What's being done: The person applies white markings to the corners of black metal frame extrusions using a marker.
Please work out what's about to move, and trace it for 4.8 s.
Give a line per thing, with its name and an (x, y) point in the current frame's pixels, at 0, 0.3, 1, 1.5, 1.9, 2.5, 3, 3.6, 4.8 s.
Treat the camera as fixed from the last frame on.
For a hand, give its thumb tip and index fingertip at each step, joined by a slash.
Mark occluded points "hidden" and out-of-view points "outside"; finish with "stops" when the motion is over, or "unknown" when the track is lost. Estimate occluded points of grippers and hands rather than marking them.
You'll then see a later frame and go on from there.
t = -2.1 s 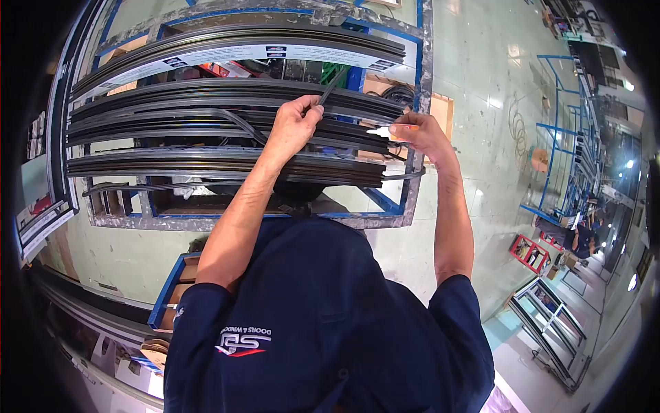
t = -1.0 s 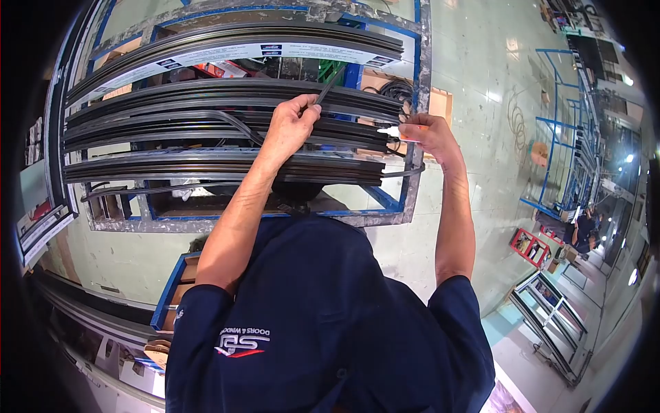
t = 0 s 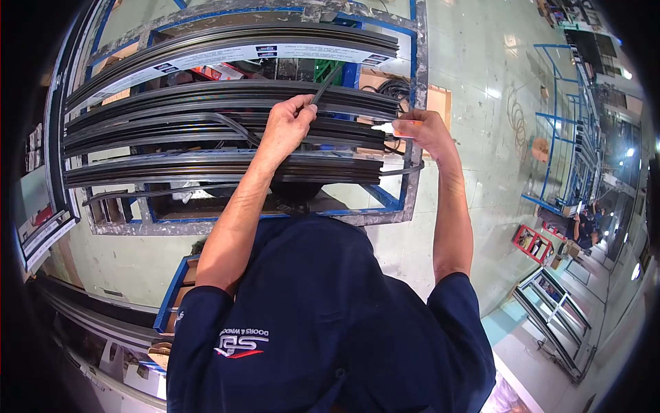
small white glue bottle with orange label: (396, 128) (376, 109) (361, 99) (373, 89) (370, 96) (355, 100) (356, 100) (369, 88) (373, 91)
right hand: (395, 123)/(398, 124) (380, 109)/(383, 107) (352, 100)/(360, 94) (367, 89)/(372, 85) (366, 96)/(370, 90) (348, 105)/(355, 96) (350, 104)/(356, 94) (361, 89)/(368, 79) (367, 93)/(372, 84)

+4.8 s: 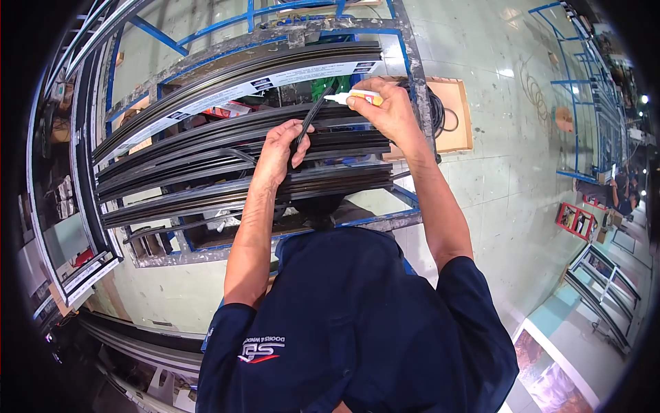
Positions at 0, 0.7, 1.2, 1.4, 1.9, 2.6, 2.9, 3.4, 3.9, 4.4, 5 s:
small white glue bottle with orange label: (357, 98) (381, 95) (426, 130) (412, 127) (400, 125) (402, 125) (403, 125) (402, 125) (400, 123) (400, 123) (417, 132)
black rubber gasket strip: (304, 127) (310, 124) (337, 131) stops
left hand: (300, 125)/(312, 130) (310, 128)/(320, 130) (345, 140)/(353, 128) (346, 140)/(354, 130) (348, 142)/(358, 131) (359, 157)/(365, 133) (290, 157)/(294, 140) (227, 168)/(223, 155) (294, 159)/(291, 145) (372, 153)/(366, 140) (380, 149)/(384, 136)
right hand: (350, 102)/(356, 91) (389, 92)/(382, 84) (414, 133)/(412, 130) (398, 134)/(398, 129) (384, 133)/(390, 127) (384, 130)/(387, 126) (387, 132)/(390, 129) (384, 131)/(387, 128) (382, 131)/(386, 126) (383, 130)/(386, 128) (400, 134)/(398, 132)

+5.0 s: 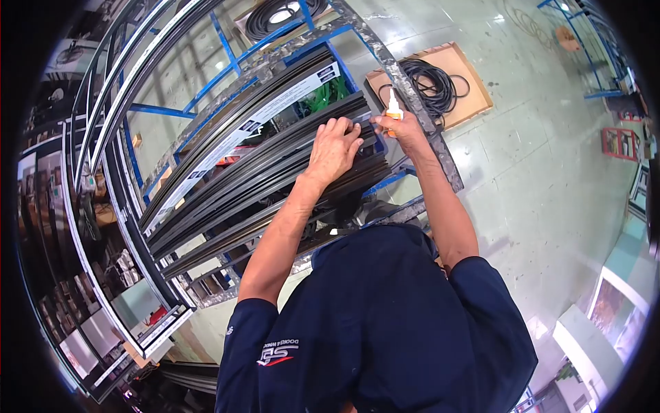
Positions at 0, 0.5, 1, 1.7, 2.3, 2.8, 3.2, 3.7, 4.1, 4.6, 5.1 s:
small white glue bottle with orange label: (394, 112) (393, 115) (402, 122) (466, 156) (463, 156) (469, 156) (453, 144) (386, 128) (386, 127) (377, 131) (377, 132)
left hand: (359, 142)/(359, 128) (360, 143)/(359, 128) (360, 144)/(362, 127) (361, 150)/(362, 128) (360, 151)/(361, 129) (359, 152)/(360, 128) (360, 153)/(360, 130) (361, 154)/(359, 130) (305, 177)/(297, 158) (294, 182)/(283, 166) (234, 195)/(228, 197)
right hand: (377, 120)/(377, 119) (380, 126)/(377, 122) (388, 133)/(384, 128) (458, 144)/(455, 145) (464, 142)/(457, 145) (464, 143)/(457, 147) (436, 140)/(433, 137) (375, 135)/(372, 122) (378, 132)/(374, 120) (369, 136)/(362, 120) (370, 137)/(370, 122)

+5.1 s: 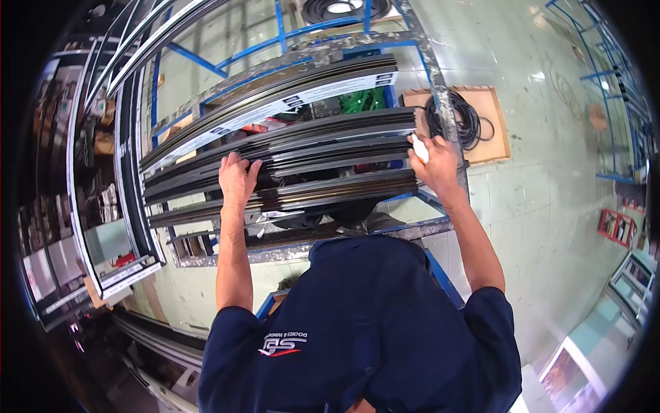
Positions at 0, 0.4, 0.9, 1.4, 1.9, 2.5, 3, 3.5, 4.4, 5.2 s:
small white glue bottle with orange label: (420, 150) (420, 149) (421, 149) (420, 149) (416, 148) (423, 151) (448, 143) (455, 124) (424, 117) (405, 116)
black rubber gasket strip: (388, 110) (388, 110) (388, 110) (388, 110) (388, 110) (393, 111) (403, 111) (383, 102) (367, 93) (367, 92)
left hand: (258, 164)/(250, 164) (236, 174)/(232, 165) (284, 169)/(282, 157) (248, 179)/(242, 167) (218, 177)/(218, 172) (403, 116)/(405, 104) (410, 112)/(420, 108) (394, 107)/(395, 94) (369, 97)/(368, 91) (366, 95)/(364, 89)
right hand: (413, 152)/(416, 138) (413, 151)/(413, 137) (412, 151)/(412, 135) (411, 151)/(412, 135) (410, 152)/(413, 138) (416, 154)/(419, 139) (436, 141)/(435, 132) (444, 123)/(441, 116) (421, 120)/(424, 122) (401, 119)/(411, 125)

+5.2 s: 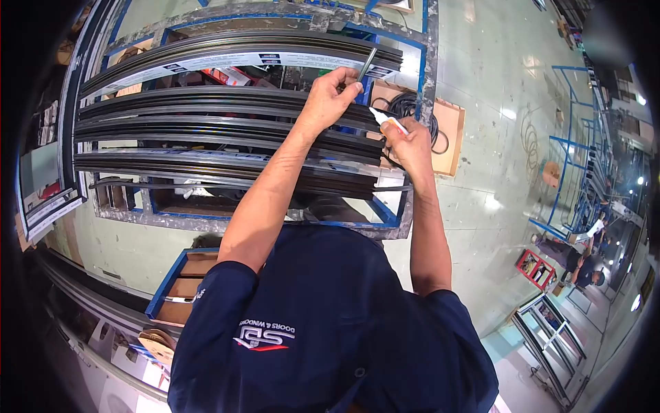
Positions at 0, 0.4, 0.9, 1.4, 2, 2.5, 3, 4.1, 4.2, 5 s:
small white glue bottle with orange label: (390, 123) (402, 128) (403, 127) (400, 126) (402, 127) (398, 124) (415, 132) (394, 93) (394, 93) (406, 87)
right hand: (386, 126)/(391, 134) (397, 128)/(400, 136) (401, 130)/(403, 135) (396, 128)/(400, 133) (398, 125)/(403, 131) (393, 123)/(400, 128) (413, 130)/(414, 135) (387, 99)/(392, 93) (387, 99)/(392, 93) (401, 91)/(404, 94)

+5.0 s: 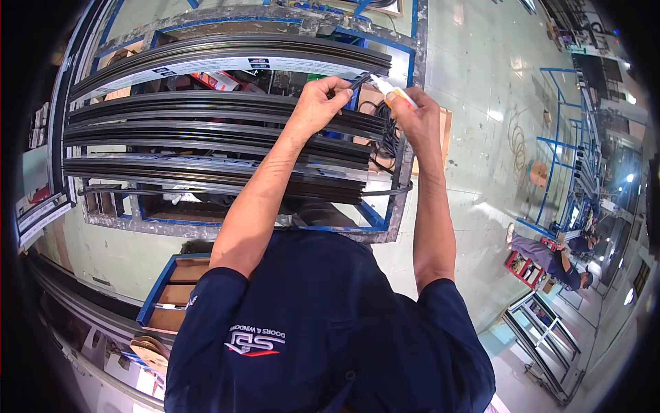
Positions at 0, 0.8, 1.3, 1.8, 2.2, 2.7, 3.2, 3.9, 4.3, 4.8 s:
small white glue bottle with orange label: (395, 93) (383, 103) (385, 100) (399, 91) (396, 96) (432, 119) (409, 119) (398, 115) (399, 116) (395, 112)
black rubber gasket strip: (351, 88) (348, 82) (348, 81) (349, 83) (349, 84) (366, 113) (365, 115) (368, 119) (355, 115) (359, 117)
left hand: (351, 93)/(352, 88) (346, 82)/(352, 85) (346, 82)/(352, 85) (345, 82)/(351, 85) (346, 83)/(352, 85) (358, 118)/(365, 110) (356, 120)/(364, 113) (373, 121)/(358, 113) (340, 113)/(321, 107) (359, 122)/(345, 110)
right hand: (390, 97)/(393, 100) (377, 108)/(384, 107) (378, 102)/(384, 98) (394, 97)/(397, 95) (389, 98)/(392, 97) (420, 123)/(422, 116) (392, 119)/(393, 122) (386, 120)/(387, 118) (388, 121)/(390, 120) (382, 118)/(382, 115)

